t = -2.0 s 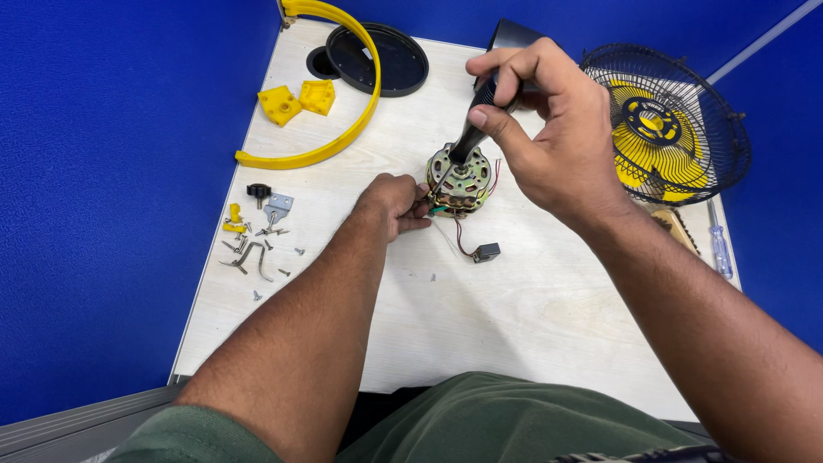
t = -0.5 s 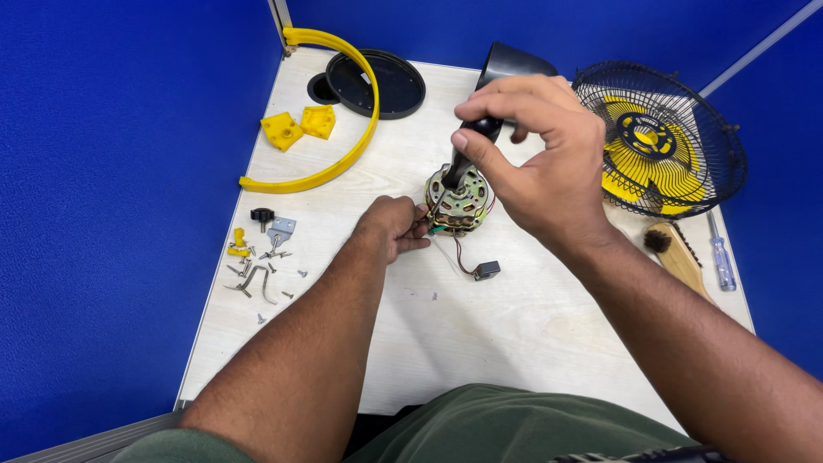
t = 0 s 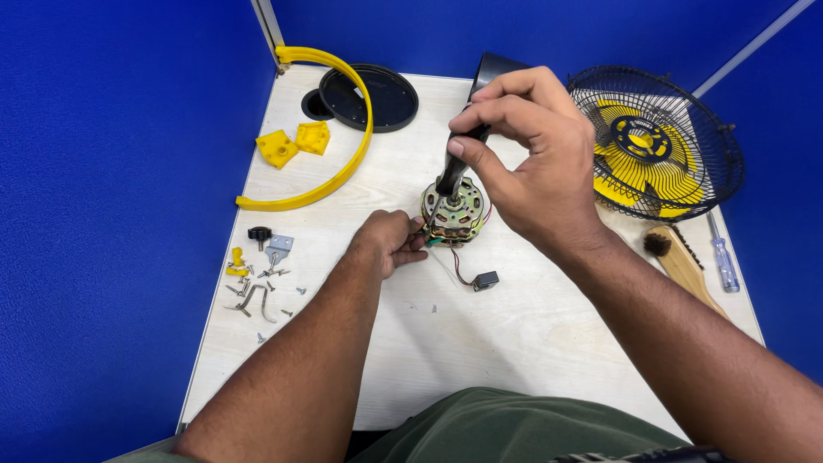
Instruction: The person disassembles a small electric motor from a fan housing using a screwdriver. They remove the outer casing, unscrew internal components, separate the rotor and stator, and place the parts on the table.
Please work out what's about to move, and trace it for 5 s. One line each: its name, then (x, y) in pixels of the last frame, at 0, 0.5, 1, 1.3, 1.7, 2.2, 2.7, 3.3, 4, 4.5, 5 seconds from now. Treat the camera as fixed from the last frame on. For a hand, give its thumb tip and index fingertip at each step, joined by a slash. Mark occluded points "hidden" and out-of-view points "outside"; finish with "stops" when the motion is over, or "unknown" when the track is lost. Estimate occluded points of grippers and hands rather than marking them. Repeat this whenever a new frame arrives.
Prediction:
black-handled screwdriver: (454, 170) (455, 172) (452, 174) (447, 172) (460, 171) (474, 162) (523, 127) (537, 129) (467, 178) (454, 176) (461, 175)
motor core with copper windings and shaft: (451, 221) (453, 224) (452, 224) (453, 222) (455, 223) (454, 222) (454, 222) (466, 217) stops
metal motor front cover: (453, 205) (455, 206) (453, 207) (453, 205) (455, 206) (455, 204) (455, 204) (466, 201) stops
long metal screw: hidden hidden hidden hidden hidden (399, 229) (398, 231) (396, 197) stops
left hand: (415, 222)/(422, 228) (417, 223)/(422, 229) (417, 224)/(423, 232) (418, 225)/(421, 234) (421, 223)/(424, 237) (401, 207)/(408, 216) (380, 227)/(371, 213) (452, 215)/(445, 222) (427, 226)/(433, 230) (429, 224)/(431, 227) (438, 194)/(430, 223)
right hand: (458, 140)/(457, 123) (459, 150)/(459, 128) (453, 155)/(466, 136) (463, 156)/(466, 135) (466, 144)/(479, 88) (501, 130)/(531, 84) (567, 96)/(604, 57) (577, 104)/(616, 62) (466, 156)/(493, 116) (440, 166)/(449, 109) (457, 159)/(459, 102)

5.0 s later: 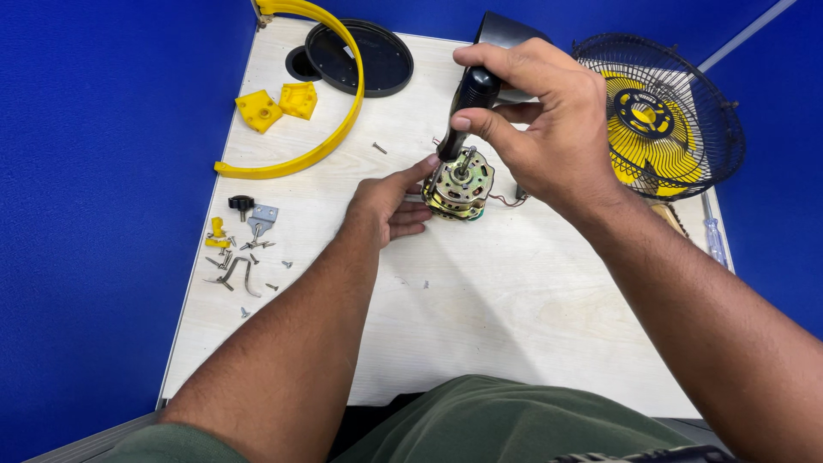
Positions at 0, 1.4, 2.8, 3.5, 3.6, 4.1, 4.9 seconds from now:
right hand: (453, 120)/(457, 55) (441, 124)/(441, 60) (463, 109)/(476, 98) (473, 88)/(456, 77) (475, 88)/(456, 90) (460, 106)/(473, 91) (461, 99)/(484, 77)

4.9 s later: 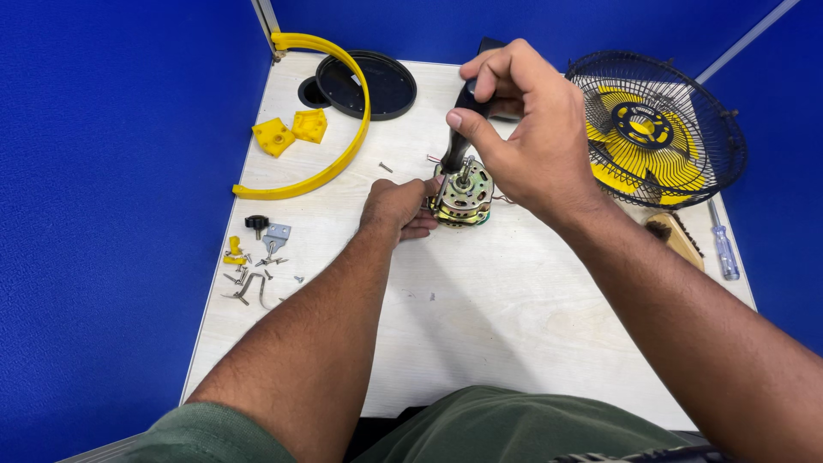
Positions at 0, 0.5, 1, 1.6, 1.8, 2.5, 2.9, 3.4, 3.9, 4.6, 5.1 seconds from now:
right hand: (456, 114)/(476, 92) (460, 103)/(464, 97) (479, 113)/(469, 91) (460, 113)/(458, 77) (473, 114)/(459, 74) (467, 115)/(483, 81) (471, 113)/(480, 92) (479, 112)/(477, 84) (480, 115)/(469, 98) (450, 118)/(447, 89) (454, 119)/(458, 65)

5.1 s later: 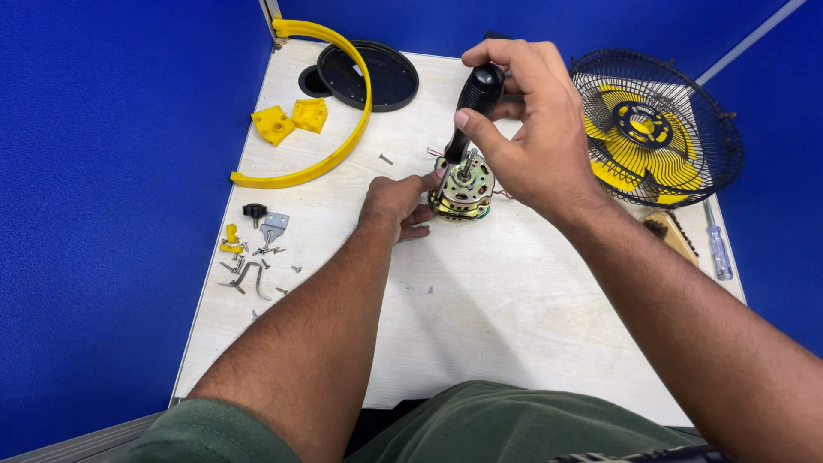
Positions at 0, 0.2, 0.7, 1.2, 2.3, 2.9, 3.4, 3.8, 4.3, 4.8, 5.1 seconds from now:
black-handled screwdriver: (460, 139) (462, 136) (499, 120) (545, 115) (565, 123) (571, 127) (556, 132) (575, 137) (623, 126) (562, 203) (559, 202)
motor core with copper windings and shaft: (462, 195) (462, 196) (460, 194) (461, 191) (457, 183) (472, 198) (473, 201) (492, 207) (500, 206) (487, 190) (481, 178)
metal motor front cover: (464, 179) (465, 179) (462, 177) (462, 175) (459, 168) (475, 187) (476, 190) (498, 197) (504, 198) (484, 172) (470, 159)
metal motor rear cover: hidden hidden hidden hidden hidden hidden hidden hidden hidden (492, 209) (496, 193)
left hand: (441, 176)/(420, 198) (441, 176)/(420, 198) (433, 171)/(422, 199) (435, 199)/(434, 194) (423, 167)/(415, 169) (449, 226)/(446, 222) (441, 208)/(446, 215) (478, 243)/(436, 232) (516, 253)/(482, 174) (496, 214)/(465, 162) (486, 191)/(462, 160)
right hand: (459, 113)/(465, 57) (463, 115)/(467, 55) (533, 77)/(558, 31) (598, 80)/(627, 29) (622, 92)/(650, 47) (626, 96)/(653, 50) (609, 99)/(638, 60) (633, 109)/(663, 66) (681, 124)/(719, 114) (563, 253)/(564, 227) (488, 213)/(523, 147)

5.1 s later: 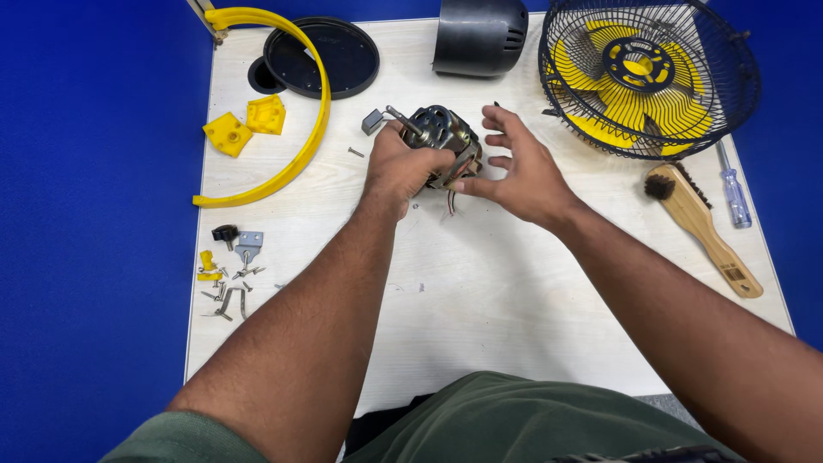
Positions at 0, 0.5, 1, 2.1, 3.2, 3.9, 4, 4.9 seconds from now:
motor core with copper windings and shaft: (445, 152) (450, 155) (451, 163) (460, 181) (456, 159) (463, 169) (461, 170) (458, 179)
metal motor front cover: (430, 134) (443, 134) (405, 35) (368, 120) (351, 124) stops
metal motor rear cover: (464, 165) (446, 169) (430, 174) (436, 188) (426, 184) (433, 191) stops
left hand: (451, 165)/(425, 135) (461, 181)/(430, 114) (431, 71)/(389, 26) (400, 146)/(364, 113) (449, 215)/(429, 141) (456, 219)/(438, 149) (466, 222)/(444, 150) (463, 235)/(442, 170)
right hand: (457, 188)/(485, 113) (434, 200)/(458, 147) (439, 201)/(473, 148) (451, 224)/(460, 151) (441, 202)/(452, 135) (446, 209)/(458, 147) (447, 212)/(458, 148) (456, 216)/(455, 156)

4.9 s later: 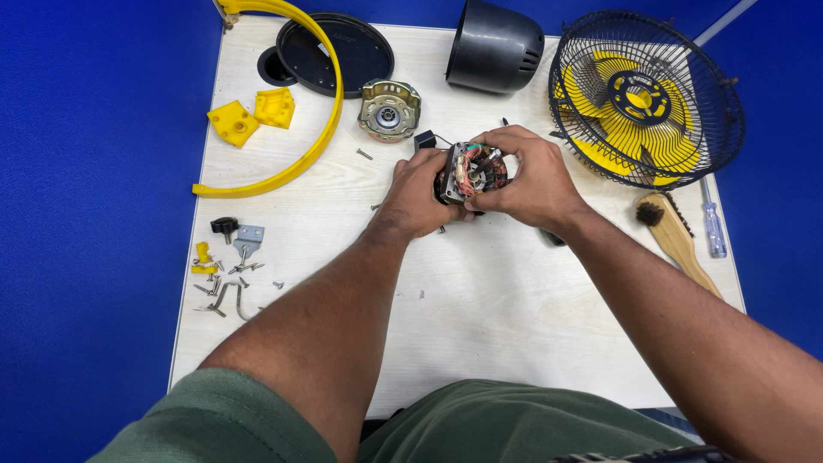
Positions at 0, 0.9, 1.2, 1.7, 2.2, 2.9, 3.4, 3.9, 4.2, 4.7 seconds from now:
motor core with copper windings and shaft: (476, 172) (474, 173) (473, 174) (480, 166) (482, 160) (502, 146) (533, 125) (521, 115) (481, 111) (459, 113)
metal motor rear cover: (445, 188) (444, 187) (447, 189) (452, 179) (458, 176) (461, 173) (446, 138) (475, 118) hidden hidden
left hand: (474, 228)/(458, 162) (477, 237)/(458, 161) (472, 237)/(449, 157) (475, 228)/(458, 149) (474, 224)/(457, 142) (467, 218)/(455, 137) (460, 176)/(417, 110) (489, 98)/(471, 81) (477, 103)/(463, 84) (444, 107)/(433, 111)
right hand: (472, 209)/(474, 149) (466, 218)/(458, 135) (460, 215)/(485, 143) (469, 207)/(480, 144) (468, 191)/(485, 136) (500, 160)/(520, 118) (532, 128)/(550, 102) (528, 109)/(520, 103) (490, 110)/(491, 88) (471, 106)/(458, 107)

